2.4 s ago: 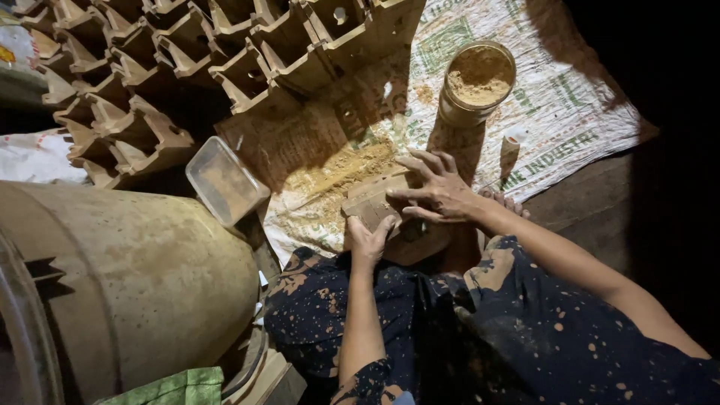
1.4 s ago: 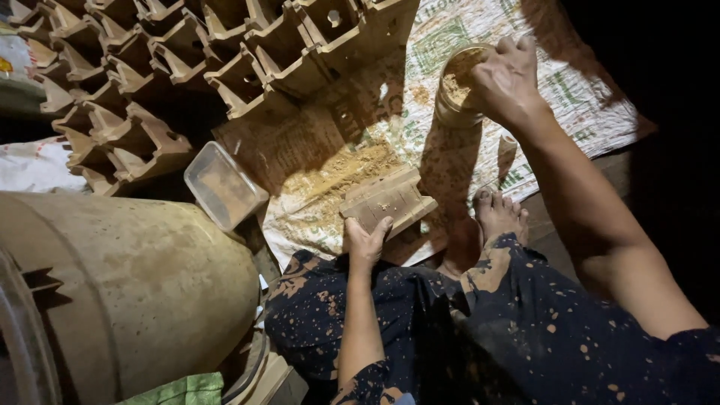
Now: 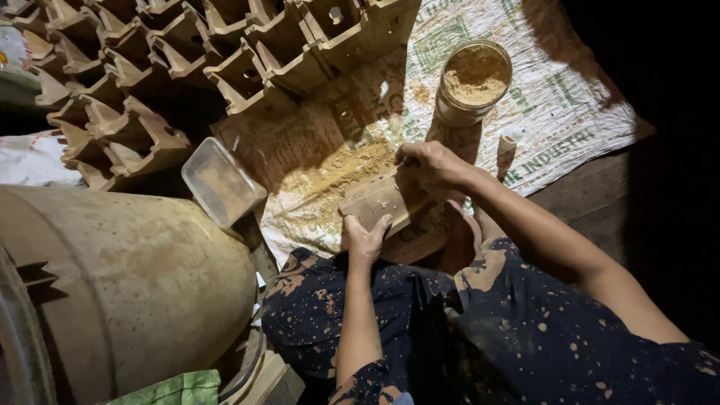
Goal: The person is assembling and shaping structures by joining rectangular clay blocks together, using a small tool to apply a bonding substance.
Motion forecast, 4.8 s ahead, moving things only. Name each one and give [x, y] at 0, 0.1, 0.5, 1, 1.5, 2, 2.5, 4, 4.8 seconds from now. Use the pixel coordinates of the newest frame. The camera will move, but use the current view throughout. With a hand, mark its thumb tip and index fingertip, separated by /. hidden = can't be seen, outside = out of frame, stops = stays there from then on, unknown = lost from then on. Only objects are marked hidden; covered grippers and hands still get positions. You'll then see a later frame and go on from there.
right hand: [405, 183]/[400, 173] [402, 183]/[399, 172] [395, 173]/[394, 158] [400, 159]/[401, 145] [412, 178]/[413, 164] [411, 167]/[409, 155] [486, 78]/[481, 91] [414, 174]/[413, 155] [474, 91]/[491, 101]

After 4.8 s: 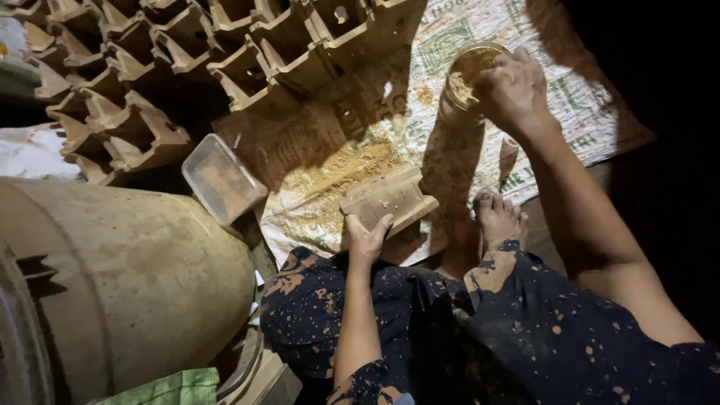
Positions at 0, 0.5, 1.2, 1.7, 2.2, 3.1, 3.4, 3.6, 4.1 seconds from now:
right hand: [474, 93]/[491, 103] [431, 140]/[436, 140] [397, 188]/[397, 190] [390, 209]/[390, 185] [380, 193]/[372, 188] [373, 216]/[363, 198] [374, 211]/[364, 197] [439, 111]/[440, 114] [471, 80]/[478, 76]

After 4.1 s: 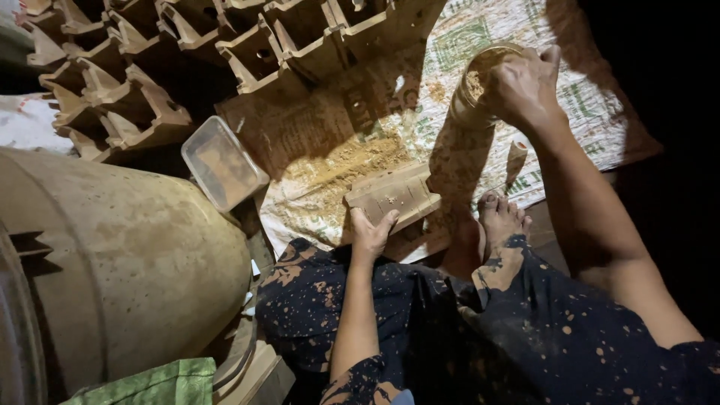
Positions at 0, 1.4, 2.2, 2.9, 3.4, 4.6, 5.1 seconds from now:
right hand: [494, 83]/[502, 79] [380, 199]/[382, 200] [505, 74]/[512, 83] [400, 168]/[405, 166] [369, 199]/[376, 200] [441, 134]/[449, 138] [501, 78]/[516, 90]

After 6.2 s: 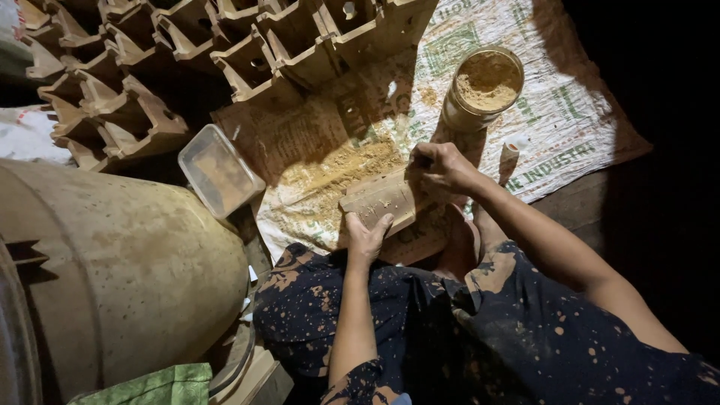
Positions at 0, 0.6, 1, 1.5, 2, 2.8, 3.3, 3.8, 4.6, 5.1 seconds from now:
hollow rectangular tan block: [387, 199] [387, 200] [389, 200] [389, 197] [397, 196] [400, 191] stops
small glue bottle with white nozzle: [511, 152] [511, 152] [511, 152] [511, 152] [486, 165] [394, 209] [390, 215] stops
left hand: [389, 218]/[370, 215] [389, 217]/[371, 214] [389, 215]/[370, 212] [385, 210]/[365, 210] [364, 214]/[369, 209] [355, 217]/[376, 220] [365, 219]/[380, 222] [405, 222]/[361, 212] [358, 222]/[385, 216] [357, 225]/[389, 230]
right hand: [413, 180]/[414, 169] [411, 175]/[407, 155] [435, 168]/[434, 162] [510, 152]/[548, 128] [475, 157]/[479, 146] [407, 202]/[402, 201] [396, 217]/[401, 217] [402, 222]/[408, 227] [409, 217]/[408, 227] [407, 222]/[409, 228]

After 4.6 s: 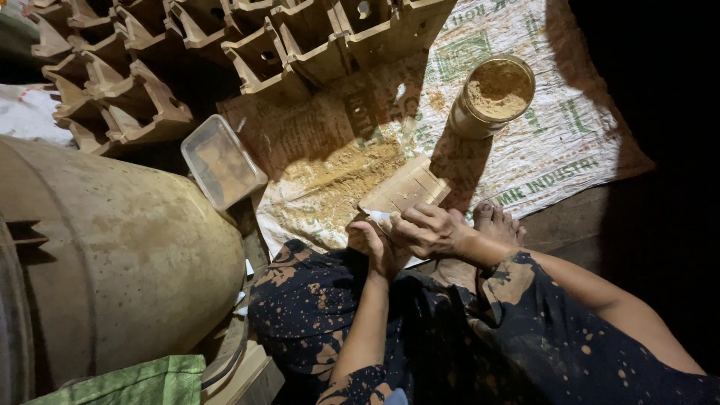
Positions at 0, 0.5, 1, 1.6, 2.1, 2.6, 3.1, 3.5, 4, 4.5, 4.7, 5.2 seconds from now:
small glue bottle with white nozzle: [388, 223] [388, 221] [389, 220] [392, 214] [399, 209] [405, 203] [413, 199] [420, 195] [430, 190] [434, 185] [434, 184] [440, 179]
left hand: [358, 224]/[385, 219] [357, 226]/[388, 233] [359, 225]/[382, 233] [358, 224]/[369, 213] [358, 220]/[376, 225] [355, 218]/[380, 237] stops
right hand: [410, 221]/[408, 231] [408, 227]/[409, 233] [401, 234]/[411, 231] [409, 227]/[406, 224] [414, 217]/[414, 223] [416, 210]/[414, 215] [421, 208]/[418, 209] [425, 199]/[423, 203] [431, 197]/[430, 200] [436, 192]/[437, 200] [438, 192]/[439, 200] [439, 185]/[442, 193]

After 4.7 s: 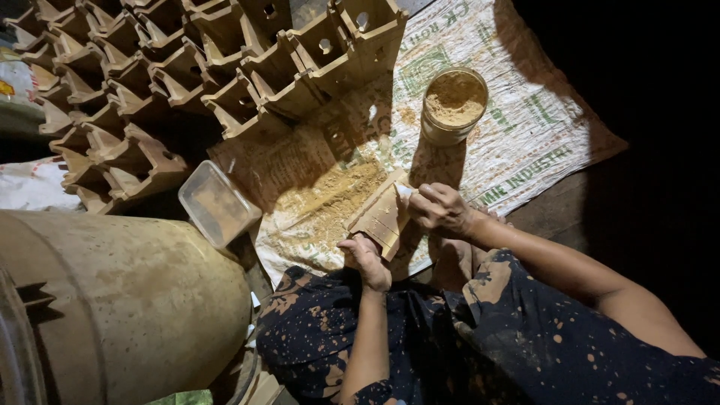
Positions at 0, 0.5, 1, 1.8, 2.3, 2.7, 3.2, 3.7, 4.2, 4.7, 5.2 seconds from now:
hollow rectangular tan block: [381, 215] [379, 216] [383, 216] [379, 216] [329, 202] [295, 199] [291, 199] [291, 179] [310, 181] [310, 187] [337, 211]
small glue bottle with white nozzle: [407, 195] [414, 189] [431, 181] [406, 196] [504, 156] [506, 157] [506, 160] [498, 164] stops
left hand: [340, 241]/[373, 257] [340, 242]/[370, 258] [335, 248]/[360, 246] [331, 246]/[357, 251] [355, 230]/[338, 230] [329, 224]/[304, 216] [317, 220]/[301, 214] [311, 218]/[314, 218] [327, 207]/[312, 208] [292, 212]/[283, 205] [313, 227]/[311, 221]
right hand: [414, 201]/[418, 208] [416, 195]/[421, 201] [432, 183]/[434, 179] [415, 194]/[419, 193] [493, 155]/[504, 146] [497, 155]/[512, 145] [500, 149]/[505, 141] [557, 170]/[580, 136] outside [431, 209]/[432, 199] [370, 223]/[371, 213]

